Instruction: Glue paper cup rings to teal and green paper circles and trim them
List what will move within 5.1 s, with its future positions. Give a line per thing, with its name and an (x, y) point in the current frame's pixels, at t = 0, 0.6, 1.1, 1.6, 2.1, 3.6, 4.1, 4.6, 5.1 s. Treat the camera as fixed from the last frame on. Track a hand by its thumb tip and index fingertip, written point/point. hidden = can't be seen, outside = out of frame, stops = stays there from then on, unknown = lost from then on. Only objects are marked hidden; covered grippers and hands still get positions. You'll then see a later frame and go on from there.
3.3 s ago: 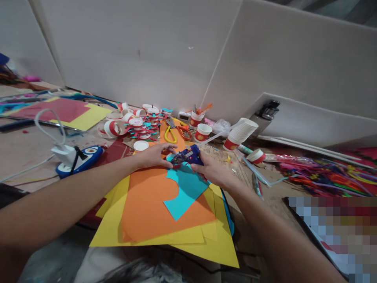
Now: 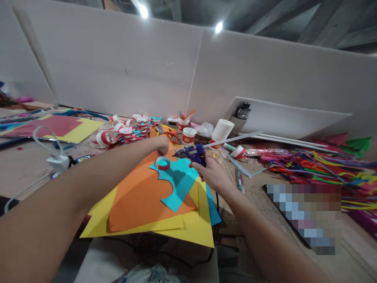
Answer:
blue hot glue gun: (194, 153) (191, 148) (195, 138) (187, 143) (176, 156) (169, 158) stops
teal paper sheet with cutouts: (179, 179) (179, 175) (178, 171) (177, 170) (177, 178) (177, 183) stops
left hand: (174, 153)/(173, 151) (158, 158)/(160, 159) (158, 168)/(166, 152) (161, 167)/(167, 150) stops
right hand: (193, 163)/(193, 158) (190, 158)/(190, 151) (193, 149)/(193, 144) (186, 153)/(186, 144) (177, 164)/(178, 158) (172, 165)/(172, 162) (176, 166)/(176, 164) (171, 166)/(171, 160) (171, 166)/(171, 157)

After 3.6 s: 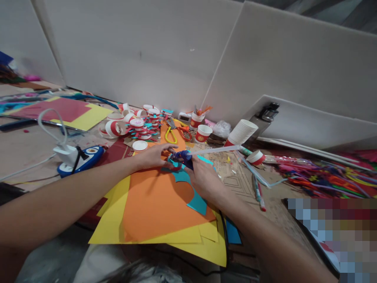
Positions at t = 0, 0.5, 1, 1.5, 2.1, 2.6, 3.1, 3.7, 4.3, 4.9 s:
blue hot glue gun: (184, 158) (188, 159) (184, 158) (184, 158) (187, 159) (202, 154) (206, 156) (218, 148) (203, 155) (200, 155)
teal paper sheet with cutouts: (193, 189) (194, 189) (194, 189) (194, 189) (194, 189) (194, 189) (195, 178) (197, 161) (197, 140) (203, 144)
red and white paper cup ring: (174, 164) (174, 164) (174, 164) (174, 164) (174, 164) (175, 162) (175, 160) (176, 152) (179, 148) (183, 152)
left hand: (174, 168)/(179, 147) (174, 167)/(179, 147) (175, 168)/(179, 148) (175, 168)/(179, 147) (174, 168)/(179, 145) (167, 149)/(168, 150) (173, 152)/(171, 152) (177, 142)/(172, 145) (175, 140)/(178, 142) (179, 143)/(183, 147)
right hand: (187, 167)/(186, 163) (191, 168)/(191, 166) (185, 168)/(185, 160) (186, 167)/(186, 157) (191, 169)/(190, 162) (200, 163)/(198, 160) (203, 163)/(203, 163) (213, 158)/(209, 157) (201, 164)/(201, 157) (201, 164)/(200, 155)

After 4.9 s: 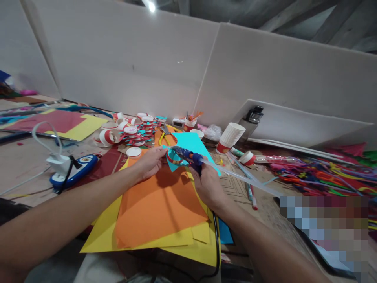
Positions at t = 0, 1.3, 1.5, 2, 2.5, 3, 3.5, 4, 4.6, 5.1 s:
blue hot glue gun: (191, 158) (191, 160) (191, 159) (186, 160) (186, 160) (185, 161) (184, 162) (184, 163) (182, 163) (188, 164)
teal paper sheet with cutouts: (191, 147) (184, 139) (182, 139) (178, 134) (181, 135) (178, 132) (177, 131) (179, 133) (177, 133) (177, 140)
red and white paper cup ring: (174, 156) (171, 154) (171, 154) (171, 152) (172, 154) (171, 151) (171, 151) (170, 152) (169, 151) (166, 154)
left hand: (170, 148)/(174, 151) (165, 146)/(167, 143) (166, 145)/(169, 145) (171, 146)/(171, 144) (173, 148)/(175, 148) (172, 146)/(173, 143) (171, 146)/(171, 141) (171, 145)/(172, 143) (170, 144)/(170, 142) (167, 145)/(167, 145)

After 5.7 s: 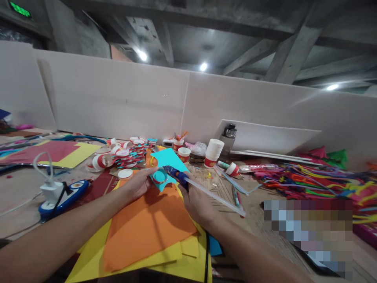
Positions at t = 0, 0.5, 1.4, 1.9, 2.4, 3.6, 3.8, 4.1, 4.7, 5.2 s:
blue hot glue gun: (177, 175) (185, 170) (181, 172) (201, 160) (200, 162) (176, 173) stops
teal paper sheet with cutouts: (168, 162) (169, 156) (163, 151) (174, 149) (171, 152) (150, 151) (151, 151) (149, 152) (152, 153) (147, 146)
red and white paper cup ring: (160, 176) (162, 169) (162, 169) (171, 168) (175, 177) (162, 170) (162, 171) (162, 170) (164, 171) (161, 165)
left hand: (159, 168)/(162, 168) (161, 162)/(164, 163) (163, 162)/(163, 163) (165, 165)/(166, 163) (172, 172)/(174, 172) (162, 161)/(163, 163) (163, 161)/(165, 164) (162, 161)/(164, 165) (163, 161)/(166, 164) (161, 161)/(161, 161)
right hand: (180, 183)/(179, 176) (186, 178)/(185, 169) (183, 179)/(180, 168) (187, 170)/(197, 167) (183, 175)/(194, 169) (181, 183)/(177, 173) (181, 183)/(178, 174) (182, 182)/(178, 172) (179, 183)/(175, 175) (181, 182)/(178, 172)

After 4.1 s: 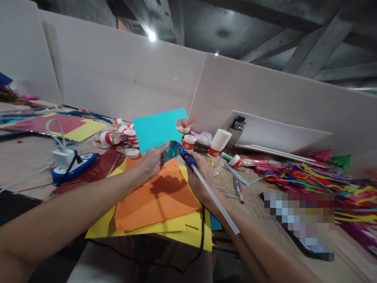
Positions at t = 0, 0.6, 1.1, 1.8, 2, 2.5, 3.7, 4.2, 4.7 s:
blue hot glue gun: (186, 156) (183, 159) (184, 157) (182, 160) (184, 161) (189, 156) (191, 157) (204, 160) (196, 166)
teal paper sheet with cutouts: (160, 131) (162, 133) (158, 125) (164, 127) (163, 127) (168, 132) (155, 127) (147, 131) (157, 129)
red and white paper cup ring: (170, 151) (172, 152) (170, 146) (171, 146) (171, 146) (173, 152) (166, 145) (161, 144) (167, 146)
left hand: (171, 142)/(173, 146) (172, 143)/(175, 146) (171, 141)/(170, 142) (169, 146)/(166, 148) (169, 141)/(167, 146) (170, 141)/(175, 147) (163, 139)/(162, 143) (157, 135)/(158, 138) (165, 139)/(168, 142)
right hand: (190, 164)/(186, 154) (186, 165)/(183, 157) (189, 164)/(186, 155) (186, 167)/(183, 160) (182, 168)/(182, 162) (185, 164)/(185, 155) (187, 164)/(188, 157) (203, 161)/(204, 168) (199, 162)/(205, 171)

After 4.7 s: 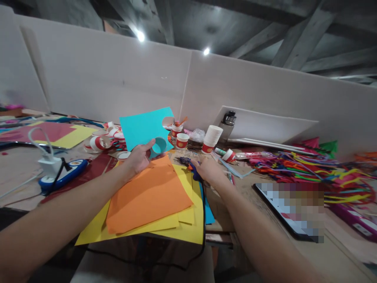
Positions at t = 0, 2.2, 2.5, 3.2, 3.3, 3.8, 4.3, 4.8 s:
teal paper sheet with cutouts: (146, 130) (122, 101) (131, 108) (145, 117) (140, 117) (134, 117) (138, 118) (138, 118)
red and white paper cup ring: (158, 145) (139, 126) (141, 128) (153, 137) (148, 134) (153, 130) (158, 133) (158, 133)
yellow-handled scissors: hidden hidden hidden (193, 149) (187, 153) (177, 158) stops
left hand: (156, 139)/(159, 142) (130, 120)/(133, 121) (133, 120)/(137, 123) (148, 129)/(152, 131) (143, 127)/(147, 128) (144, 126)/(149, 131) (149, 129)/(154, 132) (148, 130)/(151, 136)

